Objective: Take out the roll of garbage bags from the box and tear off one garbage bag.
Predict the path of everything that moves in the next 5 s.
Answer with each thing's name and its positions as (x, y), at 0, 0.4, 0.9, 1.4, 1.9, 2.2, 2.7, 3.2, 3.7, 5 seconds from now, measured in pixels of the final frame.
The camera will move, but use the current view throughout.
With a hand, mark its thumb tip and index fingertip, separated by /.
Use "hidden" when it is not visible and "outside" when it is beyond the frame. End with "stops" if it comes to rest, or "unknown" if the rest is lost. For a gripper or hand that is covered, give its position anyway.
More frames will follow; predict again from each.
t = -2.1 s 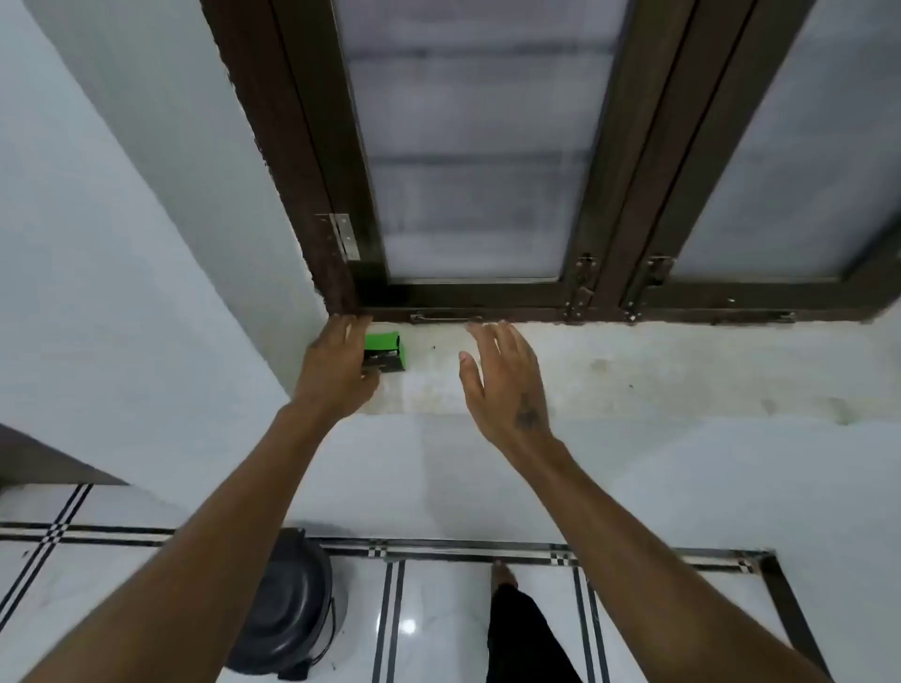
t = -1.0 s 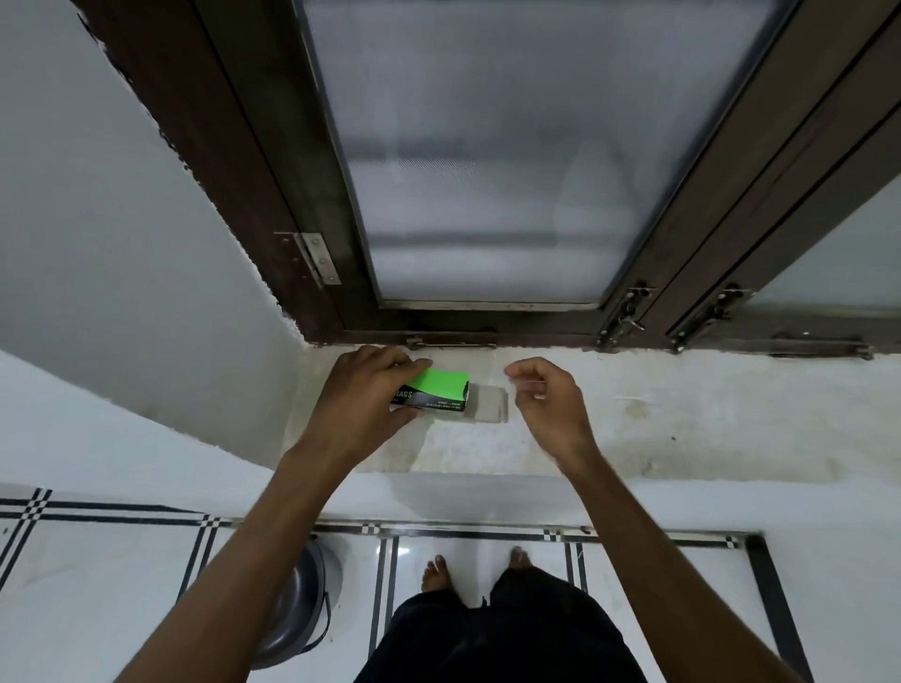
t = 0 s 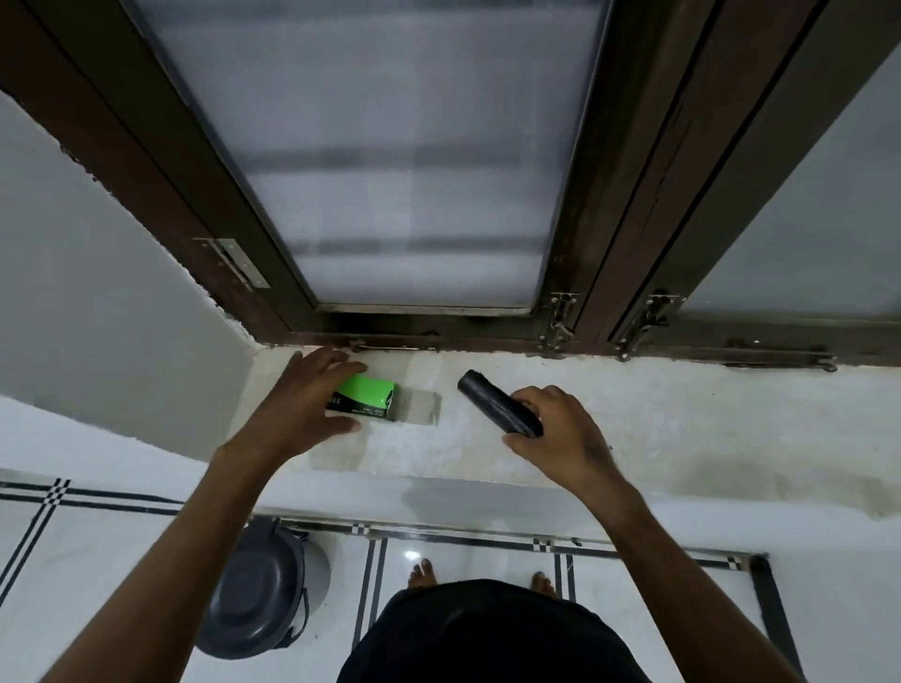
roll of black garbage bags: (500, 404) (496, 413) (495, 404) (528, 412) (580, 417) (569, 414) (567, 418) (575, 414) (580, 416) (564, 386)
single black garbage bag: hidden hidden (539, 388) (649, 413) (701, 435) (712, 434) (779, 417) (780, 434) (774, 432) (787, 433)
left hand: (358, 431)/(360, 370) (470, 413)/(487, 427) (498, 360)/(519, 375) (565, 395)/(563, 398) (614, 402)/(612, 405) (583, 393)/(598, 396) (588, 394)/(594, 401) (600, 390)/(607, 393) (601, 393)/(610, 395) (567, 359)/(577, 358)
right hand: (503, 432)/(508, 398) (491, 420)/(504, 408) (556, 377)/(554, 383) (795, 400)/(794, 391) (739, 374)/(735, 350) (623, 382)/(643, 417) (706, 385)/(726, 396) (611, 404)/(615, 405) (607, 398)/(626, 408) (650, 344)/(645, 374)

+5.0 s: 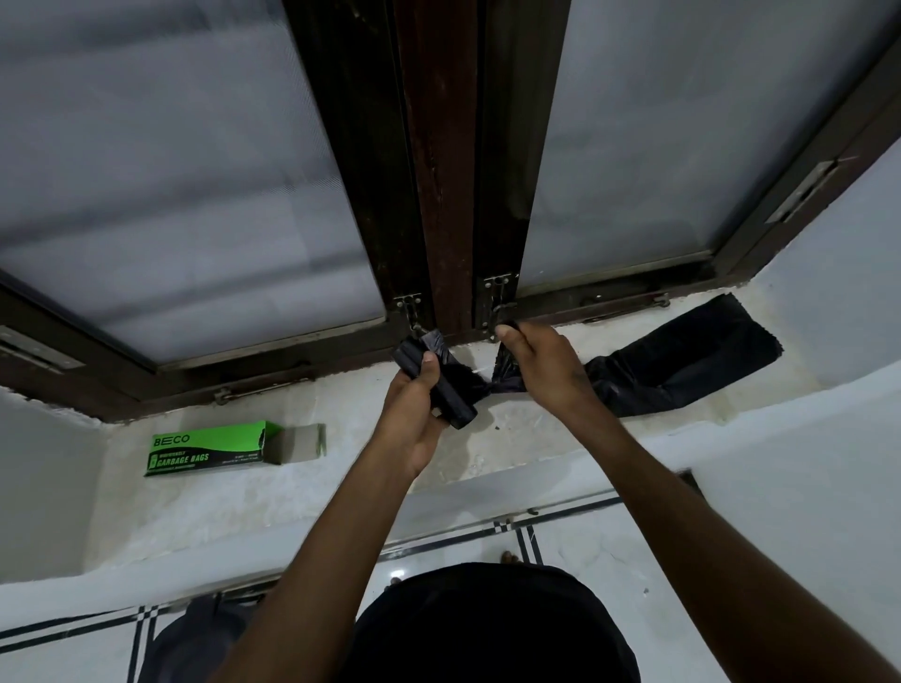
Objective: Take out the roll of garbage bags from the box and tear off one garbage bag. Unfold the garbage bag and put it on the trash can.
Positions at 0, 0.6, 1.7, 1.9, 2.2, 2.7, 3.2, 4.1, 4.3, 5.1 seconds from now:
green and black garbage bag box: (210, 448) (210, 448) (210, 448) (210, 448) (210, 448) (241, 440) (220, 441) (207, 445) (194, 446) (183, 455)
roll of black garbage bags: (436, 383) (461, 395) (442, 387) (417, 383) (357, 409) (291, 437) hidden hidden hidden hidden
left hand: (432, 357)/(444, 352) (457, 366)/(472, 370) (442, 373)/(429, 350) (411, 377)/(397, 350) (295, 414)/(298, 393) (259, 476)/(238, 423) (245, 461)/(214, 419) (229, 471)/(200, 427) (224, 468)/(171, 414) (576, 402)/(589, 397)
right hand: (503, 324)/(507, 352) (507, 351)/(516, 349) (467, 388)/(467, 338) (446, 402)/(442, 368) (386, 410)/(377, 398) (298, 438)/(290, 424) (315, 407)/(299, 406) (263, 437)/(252, 409) (297, 416)/(279, 409) (742, 394)/(735, 376)

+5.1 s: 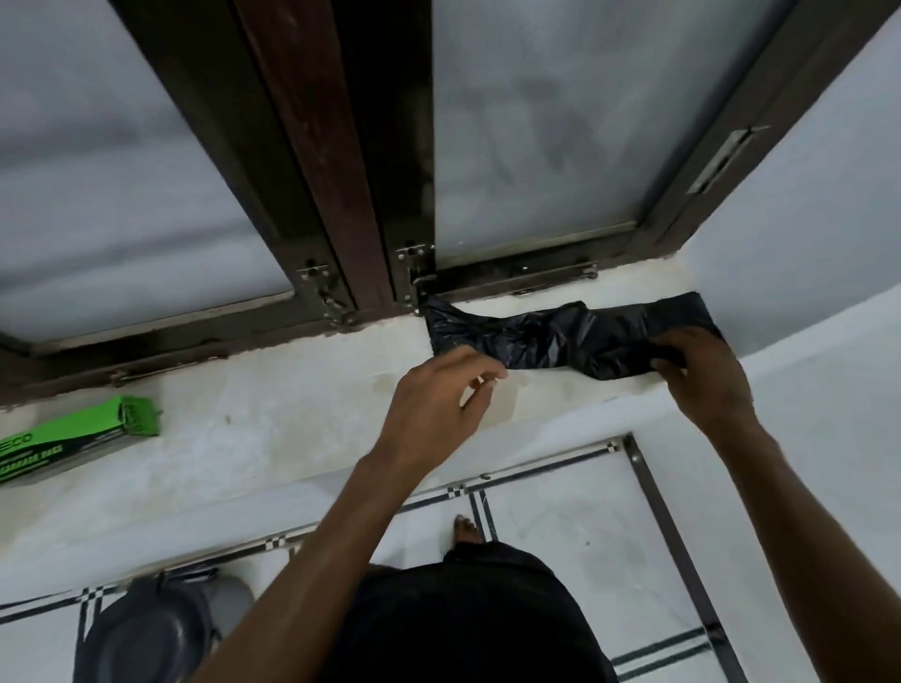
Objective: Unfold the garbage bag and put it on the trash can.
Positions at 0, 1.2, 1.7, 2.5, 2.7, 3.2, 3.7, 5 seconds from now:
single black garbage bag: (577, 338) (432, 531) outside outside outside outside outside outside
left hand: (489, 380)/(503, 374) outside outside outside outside outside outside outside
right hand: (660, 367)/(655, 349) outside outside outside outside outside outside outside

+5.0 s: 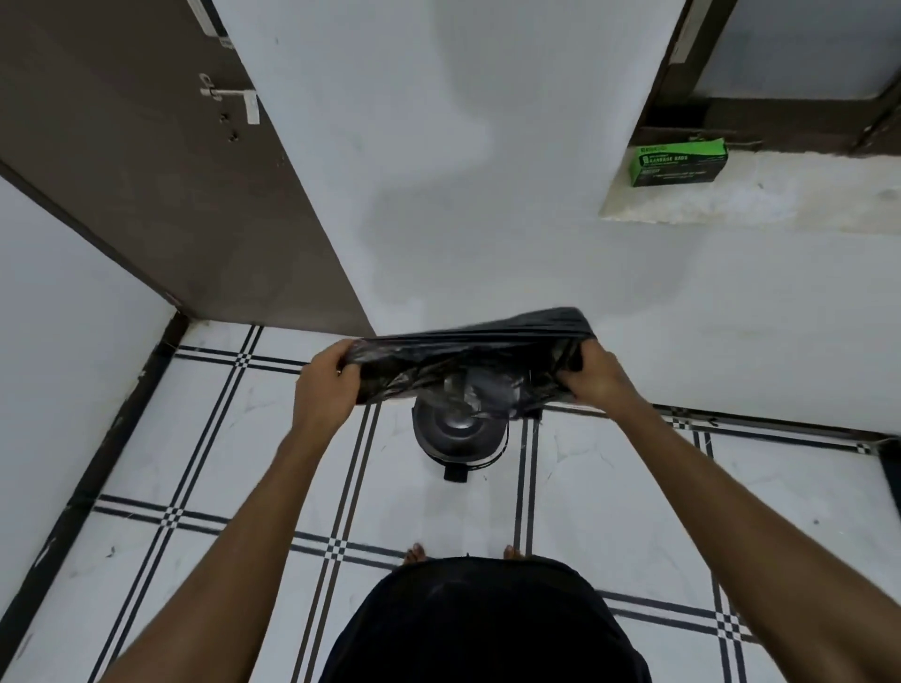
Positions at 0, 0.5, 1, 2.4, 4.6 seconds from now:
single black garbage bag: (467, 366) (403, 416) (385, 428) (421, 428) (468, 403)
left hand: (350, 363)/(366, 351) (286, 425)/(299, 429) (269, 393)/(277, 381) (350, 419)/(354, 408) (406, 499)/(401, 495)
right hand: (567, 370)/(571, 360) (522, 464)/(504, 442) (485, 413)/(484, 413) (491, 455)/(482, 437) (498, 385)/(492, 382)

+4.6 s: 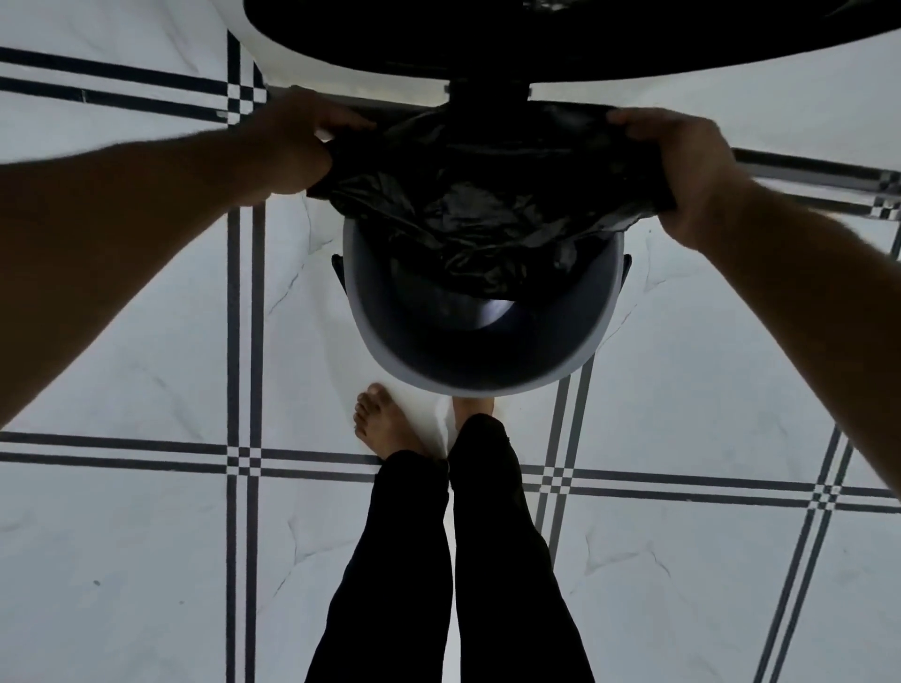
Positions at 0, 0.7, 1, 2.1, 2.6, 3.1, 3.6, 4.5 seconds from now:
single black garbage bag: (490, 190) (480, 209) (483, 229) (489, 238) (489, 240) (489, 240) (487, 244) (484, 251)
right hand: (624, 140)/(601, 127) (632, 282)/(650, 256) (613, 335)/(627, 336) (596, 321)/(597, 351) (578, 373)/(605, 349) (577, 373)/(583, 361) (560, 377)/(559, 355) (560, 367)/(554, 346)

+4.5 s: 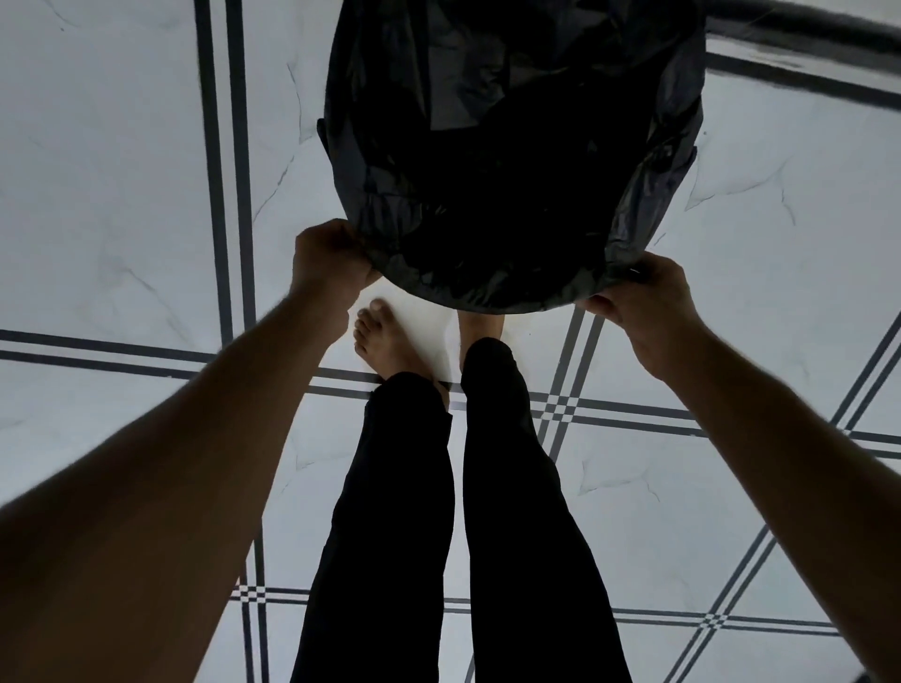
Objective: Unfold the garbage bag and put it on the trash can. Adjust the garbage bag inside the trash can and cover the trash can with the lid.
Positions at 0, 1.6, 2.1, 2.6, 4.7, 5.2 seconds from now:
single black garbage bag: (510, 134) (516, 114) (483, 115) (522, 117) hidden (524, 124)
left hand: (374, 253)/(377, 250) (334, 191)/(383, 187) (340, 196)/(390, 192) (341, 197)/(384, 192) (324, 177)/(357, 189) (334, 197)/(359, 210)
right hand: (586, 286)/(583, 261) (480, 164)/(478, 132) unknown

